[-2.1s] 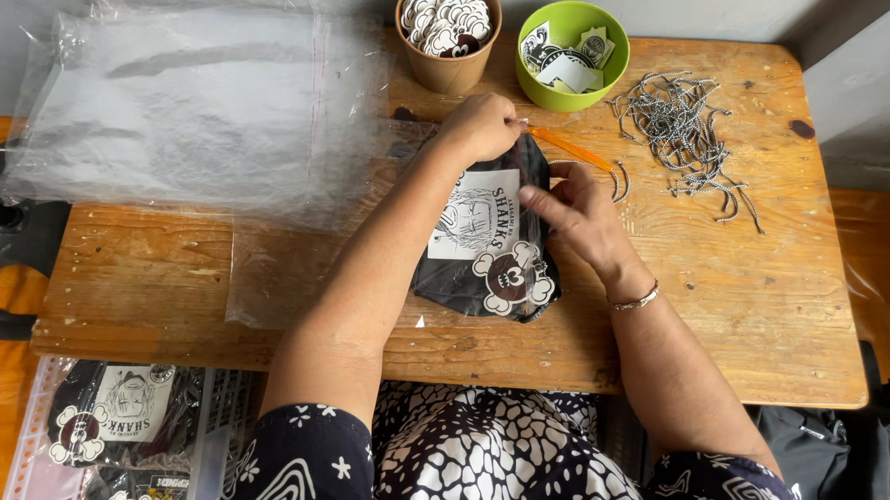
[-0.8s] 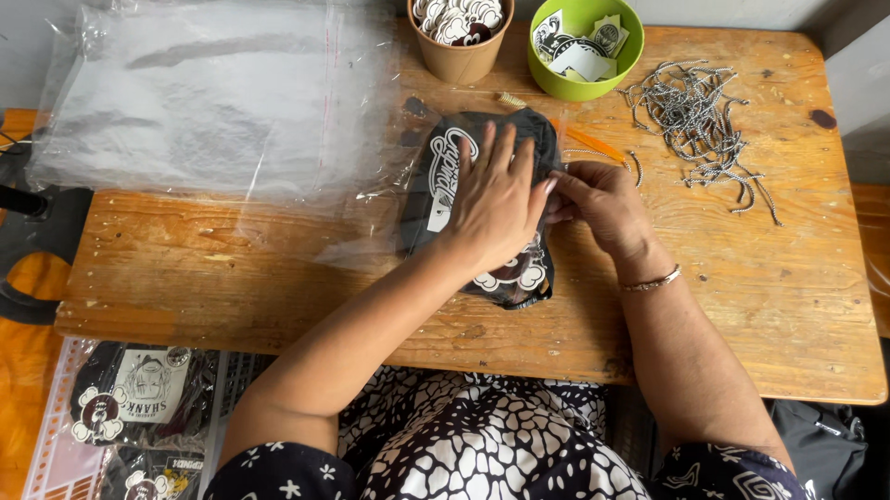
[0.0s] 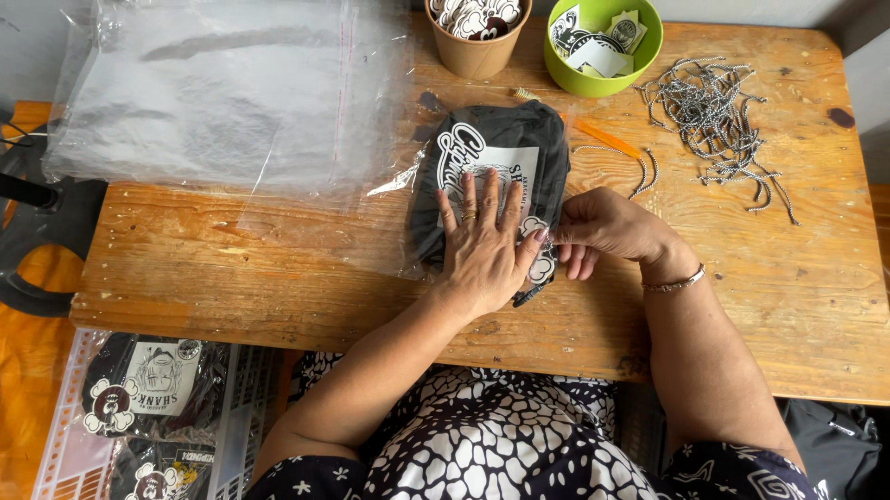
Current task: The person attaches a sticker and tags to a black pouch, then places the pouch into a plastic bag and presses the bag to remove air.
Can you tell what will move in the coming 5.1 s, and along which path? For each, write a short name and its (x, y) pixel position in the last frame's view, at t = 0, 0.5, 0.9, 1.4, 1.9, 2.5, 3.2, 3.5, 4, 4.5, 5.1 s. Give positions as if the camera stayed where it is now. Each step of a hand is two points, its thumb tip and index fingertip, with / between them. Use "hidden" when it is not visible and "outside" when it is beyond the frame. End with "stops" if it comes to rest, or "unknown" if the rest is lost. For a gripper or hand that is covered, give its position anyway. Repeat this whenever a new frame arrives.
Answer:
black pouch with sticker and skull tag: (488, 199) (475, 190) (471, 190) (468, 188) (463, 181) (477, 182) (481, 182) (481, 182) (484, 176) (475, 174) (469, 179)
clear plastic bag: (406, 186) (406, 184) (406, 183) (402, 182) (399, 173) (414, 174) (419, 174) (421, 170) (430, 166) (427, 166) (421, 175)
left hand: (543, 231)/(516, 185) (552, 236)/(519, 183) (559, 235)/(523, 184) (534, 258)/(520, 189) (504, 227)/(509, 169) (517, 232)/(525, 166) (524, 235)/(530, 168) (512, 244)/(506, 164) (494, 259)/(499, 219) (515, 255)/(517, 207) (516, 252)/(521, 193)
right hand: (542, 244)/(554, 250) (537, 220)/(543, 222) (537, 229)/(534, 223) (537, 226)/(534, 217) (532, 197)/(536, 208) (539, 179)/(523, 188) (523, 196)/(515, 196) (515, 209)/(516, 203) (531, 209)/(529, 212) (516, 230)/(522, 226) (533, 231)/(537, 222)

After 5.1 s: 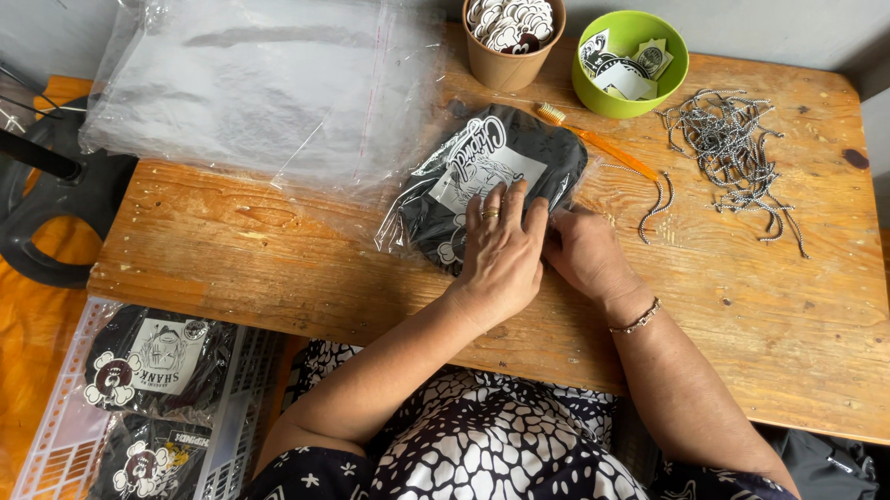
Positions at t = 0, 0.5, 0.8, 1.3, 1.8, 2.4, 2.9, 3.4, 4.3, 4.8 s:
black pouch with sticker and skull tag: (488, 186) (496, 179) (498, 178) (493, 181) (489, 184) (493, 189) (484, 184) (489, 200) (478, 198) (479, 204)
clear plastic bag: (442, 178) (453, 173) (458, 171) (455, 170) (456, 167) (467, 169) (452, 164) (446, 178) (436, 183) (434, 188)
left hand: (529, 260)/(540, 203) (490, 236)/(511, 191) (488, 234)/(508, 187) (514, 244)/(517, 203) (529, 215)/(525, 192) (530, 216)/(519, 206) (533, 209)/(521, 198) (566, 251)/(550, 227) (526, 263)/(527, 198) (545, 255)/(542, 196)
right hand: (546, 242)/(550, 234) (544, 248)/(547, 236) (562, 214)/(576, 214) (562, 213)/(576, 199) (572, 204)/(581, 193) (606, 182)/(605, 174) (565, 204)/(562, 195) (577, 197)/(555, 182) (548, 207)/(546, 183) (546, 214)/(547, 187)

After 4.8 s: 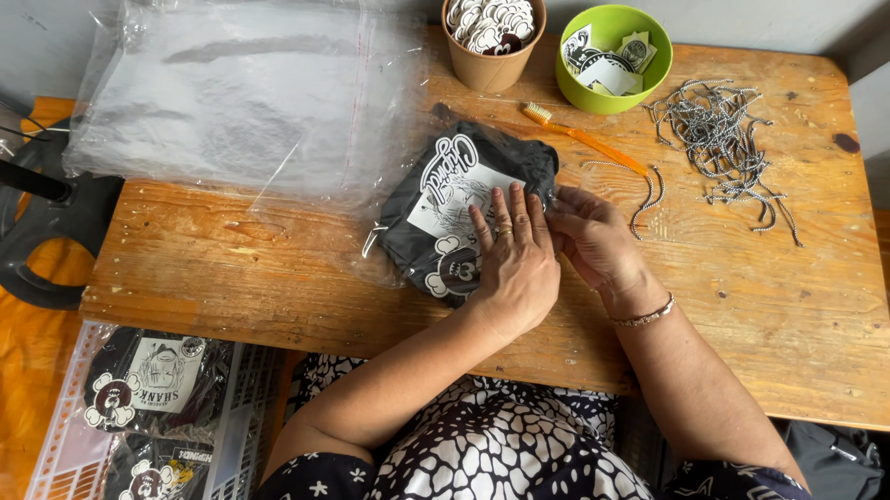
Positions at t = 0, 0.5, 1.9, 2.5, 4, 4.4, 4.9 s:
black pouch with sticker and skull tag: (469, 208) (461, 228) (447, 227) (442, 222) (456, 227) (460, 220) (458, 217)
clear plastic bag: (423, 194) (421, 213) (415, 214) (415, 210) (432, 217) (436, 213) (443, 209)
left hand: (538, 257)/(532, 197) (573, 259)/(557, 202) (508, 241)/(517, 220) (500, 228)/(510, 206) (515, 246)/(525, 204) (504, 274)/(502, 230) (525, 289)/(521, 263)
right hand: (537, 216)/(537, 188) (575, 193)/(531, 170) (533, 244)/(526, 212) (518, 252)/(520, 226) (542, 281)/(543, 272) (536, 279)/(524, 281) (528, 234)/(528, 233)

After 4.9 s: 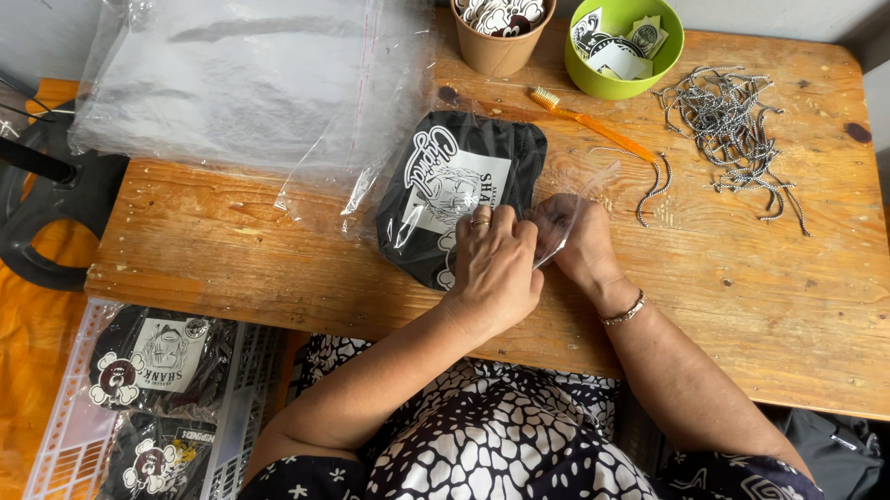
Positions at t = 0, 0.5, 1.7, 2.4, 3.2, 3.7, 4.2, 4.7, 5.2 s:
black pouch with sticker and skull tag: (462, 201) (460, 198) (489, 194) (490, 199) (488, 195) (486, 197) (476, 192) stops
clear plastic bag: (446, 193) (447, 195) (489, 191) stops
left hand: (528, 273)/(524, 247) (578, 258)/(540, 223) (629, 183)/(611, 157) (611, 221)/(573, 163) (587, 205)/(570, 158) (601, 210)/(572, 165) (607, 214)/(581, 158) (599, 208)/(576, 146) (583, 210)/(573, 178)
right hand: (531, 220)/(532, 218) (535, 221)/(532, 207) (620, 174)/(589, 167) (558, 233)/(552, 198) (575, 228)/(564, 205) (554, 236)/(555, 220) (566, 231)/(569, 234) (547, 230)/(541, 215) (557, 242)/(553, 238)

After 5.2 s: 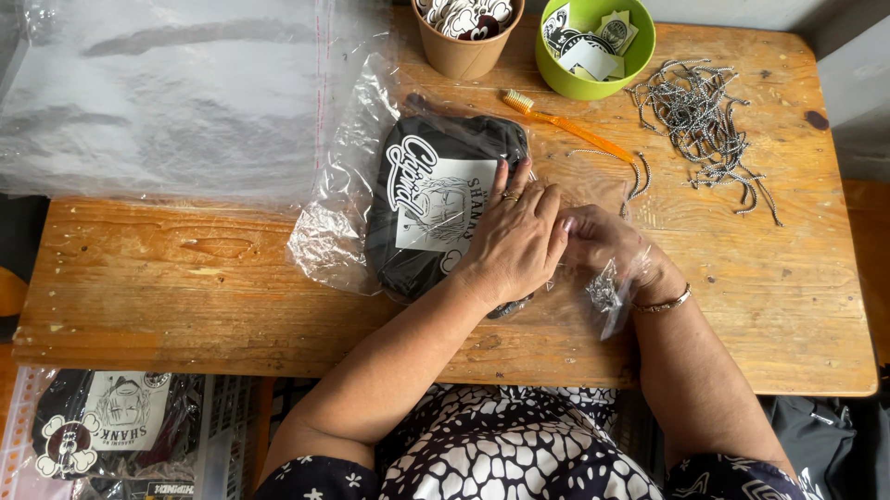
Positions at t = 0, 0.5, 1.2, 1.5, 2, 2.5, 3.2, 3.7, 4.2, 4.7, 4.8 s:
black pouch with sticker and skull tag: (451, 210) (455, 211) (459, 210) (457, 210) (451, 218) (454, 212) (458, 214) (460, 213) (471, 196) (493, 188) (497, 185)
clear plastic bag: (464, 207) (466, 208) (465, 213) (464, 211) (458, 219) (460, 217) (461, 217) (463, 214) (485, 177) (511, 175) (515, 173)
left hand: (573, 224)/(557, 189) (571, 225)/(556, 204) (570, 241)/(545, 204) (572, 226)/(555, 191) (595, 235)/(577, 162) (598, 268)/(584, 199) (504, 177)/(536, 144) (529, 152)/(521, 127) (497, 71)/(477, 75) (453, 56)/(451, 60) (451, 53)/(443, 61)
right hand: (545, 253)/(539, 249) (561, 261)/(560, 242) (628, 188)/(626, 195) (587, 214)/(594, 183) (608, 179)/(618, 139) (655, 192)/(658, 176) (553, 248)/(580, 207) (579, 251)/(597, 208) (678, 216)/(688, 267) (599, 172)/(599, 157) (624, 157)/(626, 134)

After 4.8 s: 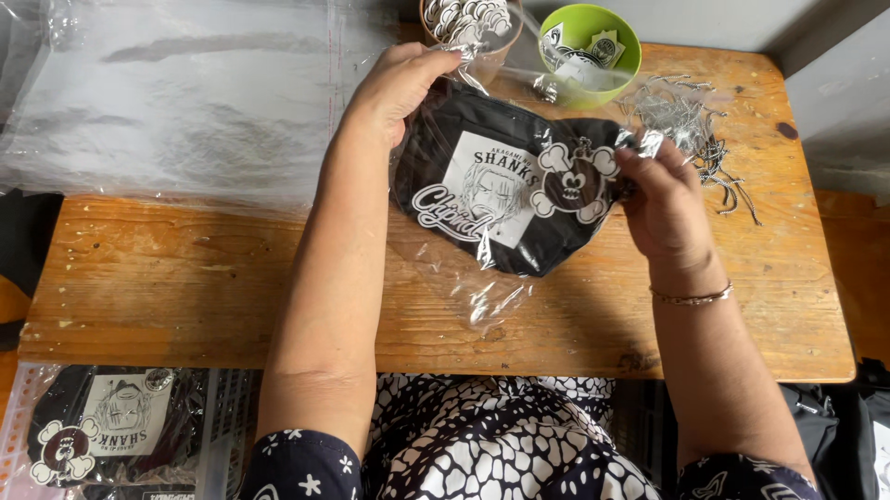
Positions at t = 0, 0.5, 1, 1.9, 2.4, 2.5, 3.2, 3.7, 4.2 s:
black pouch with sticker and skull tag: (502, 182) (550, 166) (536, 222) (505, 239) (503, 239) (503, 239) (496, 241) stops
clear plastic bag: (519, 171) (570, 145) (554, 180) (512, 205) (512, 201) (508, 199) (501, 201) stops
left hand: (461, 60)/(452, 67) (473, 86)/(472, 85) (481, 69)/(476, 85) (460, 140)/(449, 142) (465, 163)/(457, 150) (468, 158)/(459, 149) (448, 147)/(440, 135) (452, 165)/(445, 160) (474, 149)/(462, 145)
right hand: (619, 155)/(620, 134) (718, 93)/(715, 93) (693, 91)/(706, 115) (567, 168)/(578, 150) (538, 167)/(552, 153) (512, 184)/(523, 169) (518, 192)/(534, 174) (535, 184)/(562, 191) (579, 159)/(605, 174)

